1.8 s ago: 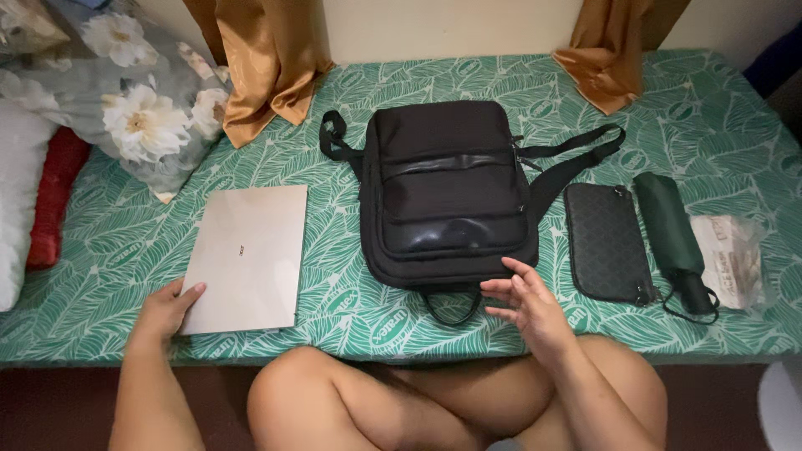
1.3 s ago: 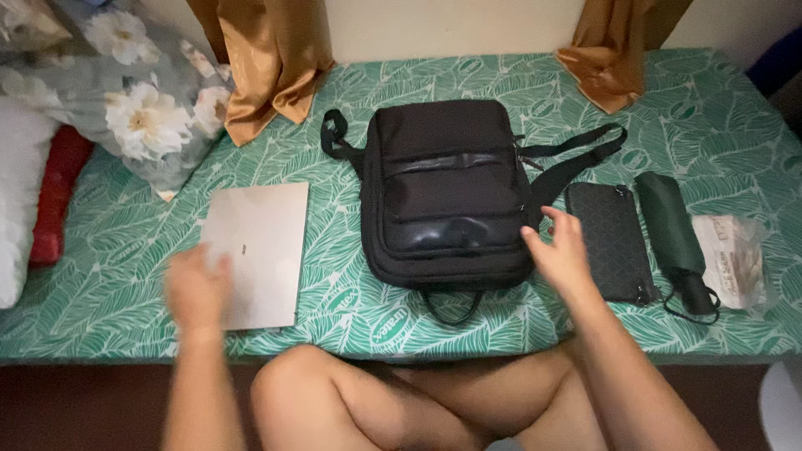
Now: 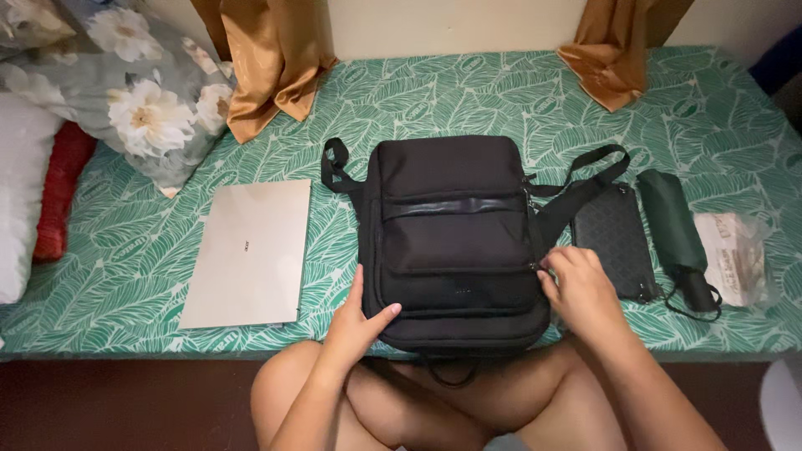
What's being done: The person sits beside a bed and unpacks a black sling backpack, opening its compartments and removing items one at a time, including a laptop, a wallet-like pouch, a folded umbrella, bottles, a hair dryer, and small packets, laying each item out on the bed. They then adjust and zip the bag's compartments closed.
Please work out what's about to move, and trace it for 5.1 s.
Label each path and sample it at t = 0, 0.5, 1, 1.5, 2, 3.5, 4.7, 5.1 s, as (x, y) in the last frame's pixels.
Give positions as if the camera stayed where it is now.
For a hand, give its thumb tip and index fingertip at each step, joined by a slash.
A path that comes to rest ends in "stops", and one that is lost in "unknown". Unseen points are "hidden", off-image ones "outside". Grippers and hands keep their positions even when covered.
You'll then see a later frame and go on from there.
small black leather pouch: hidden hidden hidden hidden hidden (459, 258) (327, 256) (331, 262)
left hand: (396, 310)/(354, 267) (396, 310)/(357, 267) (398, 309)/(357, 263) (399, 298)/(352, 255) (437, 260)/(440, 245) (439, 239)/(435, 230) (314, 264)/(320, 262) (321, 285)/(296, 258)
right hand: (541, 275)/(545, 261) (432, 281)/(445, 285) (397, 288)/(413, 279) (514, 294)/(546, 255) (512, 295)/(547, 254) (491, 279)/(487, 251) (543, 222)/(532, 211) (541, 226)/(530, 214)

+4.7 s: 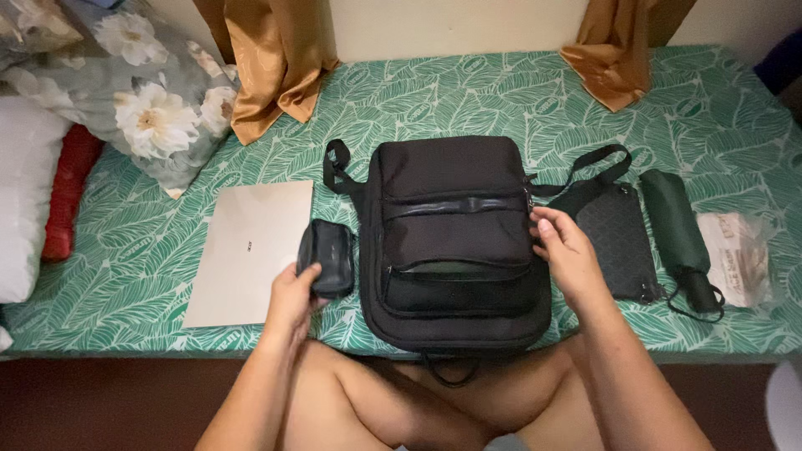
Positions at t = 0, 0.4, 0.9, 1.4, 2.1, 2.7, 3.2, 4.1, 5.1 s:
white printed plastic packet: (459, 268) (459, 268) (459, 268) (459, 268) (442, 262) (448, 280) (476, 315) (666, 229) (709, 212)
left hand: (315, 265)/(321, 264) (322, 286)/(298, 260) (389, 274)/(387, 259) (444, 283)/(431, 245) (438, 304)/(430, 248) (435, 303)/(429, 251) (435, 329)/(453, 308) (419, 314)/(426, 280) (423, 317)/(423, 279)
right hand: (543, 223)/(533, 213) (542, 227)/(531, 215) (500, 271)/(492, 264) (480, 306)/(476, 290) (449, 277)/(442, 253) (473, 267)/(470, 260) (518, 307)/(513, 298) (680, 291)/(696, 266) (724, 221)/(770, 202)

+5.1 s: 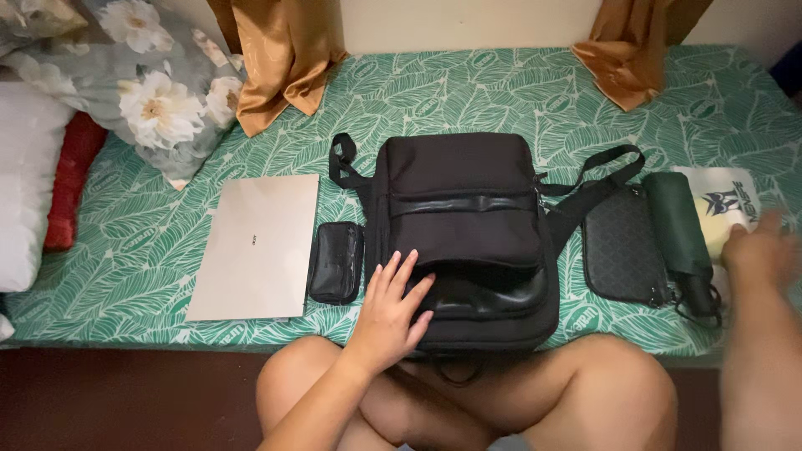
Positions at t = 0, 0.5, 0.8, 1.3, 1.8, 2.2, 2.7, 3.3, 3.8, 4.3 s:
black phone with gold-edged case: hidden hidden hidden hidden (457, 303) (447, 314) (332, 175) (347, 175) (352, 185) (352, 185)
left hand: (428, 315)/(430, 277) (443, 309)/(429, 260) (442, 310)/(429, 263) (446, 314)/(431, 265) (446, 335)/(443, 277) (417, 347)/(411, 284) (349, 196)/(301, 190) (367, 197)/(319, 193) (390, 214)/(367, 191) (440, 298)/(439, 266)
right hand: (736, 226)/(784, 207) (481, 305)/(460, 284) (445, 262)/(452, 254) (449, 283)/(457, 251) (467, 336)/(461, 273) (522, 274)/(521, 257) (527, 268)/(532, 247) stops

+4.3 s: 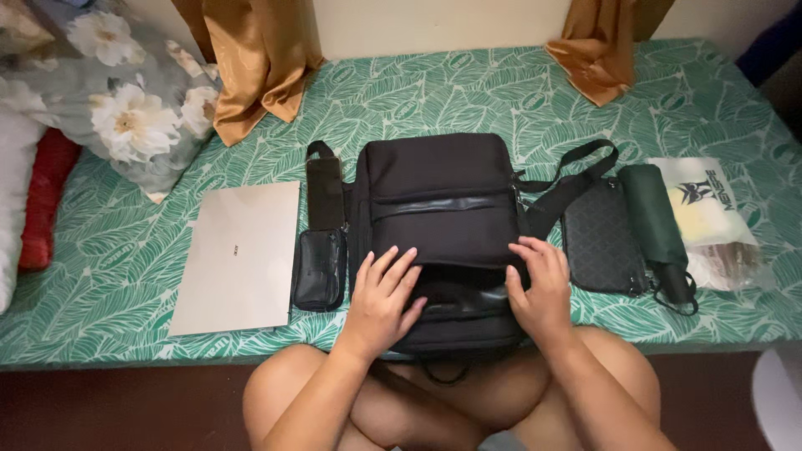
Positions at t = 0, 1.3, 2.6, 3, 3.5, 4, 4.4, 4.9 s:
dark blue phone: hidden (429, 273) (439, 273) (179, 257) (140, 299) (146, 289) stops
left hand: (421, 300)/(418, 268) (426, 310)/(414, 263) (420, 257)/(415, 254) (151, 258)/(158, 262) (121, 292)/(115, 298) (161, 266)/(129, 255) (407, 304)/(384, 255) (408, 328)/(390, 279)
right hand: (509, 270)/(510, 250) (462, 284)/(449, 270) (478, 268)/(475, 255) (477, 273)/(465, 272) (479, 272)/(467, 274) (526, 237)/(532, 217) (511, 249)/(533, 222) (514, 276)/(536, 244)

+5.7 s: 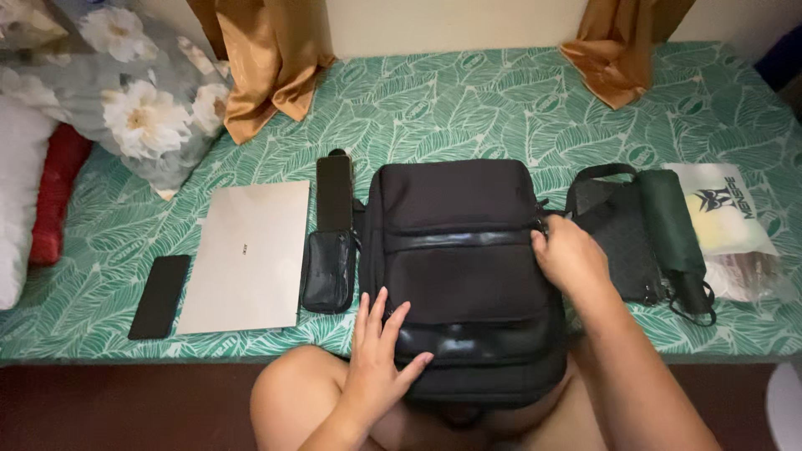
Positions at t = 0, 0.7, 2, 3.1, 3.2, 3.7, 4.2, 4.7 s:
red spray bottle: hidden hidden (458, 234) (453, 238) (462, 245) (564, 179) (550, 182) (551, 190)
left hand: (427, 355)/(407, 303) (428, 357)/(408, 306) (440, 302)/(423, 258) (441, 269)/(428, 216) stops
right hand: (538, 231)/(553, 224) (527, 234)/(536, 233) (459, 299)/(467, 256) (464, 255)/(474, 236) (468, 266)/(484, 250) (560, 200)/(574, 201) (539, 195)/(565, 202) (468, 255)/(465, 234)

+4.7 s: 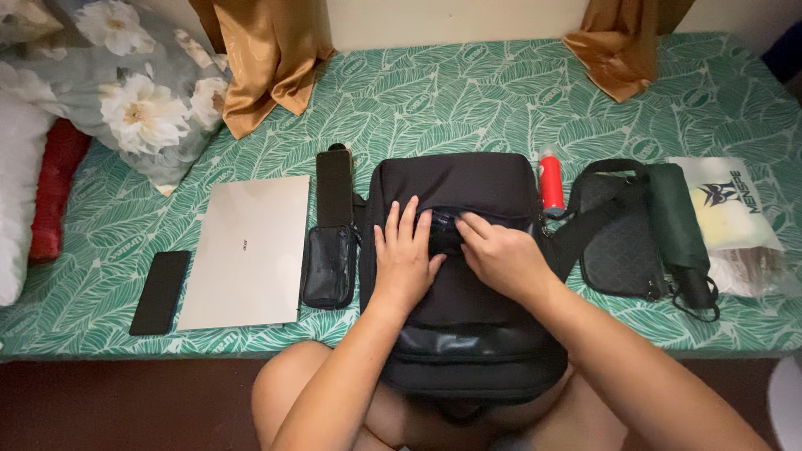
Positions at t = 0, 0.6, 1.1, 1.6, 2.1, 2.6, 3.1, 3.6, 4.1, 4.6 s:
beige glasses case: hidden (461, 229) (577, 249) (576, 260) stops
small clear bottle: hidden hidden hidden hidden hidden hidden (517, 216) (568, 178) (565, 182) (566, 187)
right hand: (467, 247)/(464, 226) (486, 247)/(483, 218) (580, 257)/(608, 226) (585, 267)/(593, 245) (493, 261)/(490, 238) (447, 225)/(453, 225) (528, 246)/(538, 231) (563, 185)/(578, 181) (561, 171)/(578, 173) (453, 235)/(454, 215)

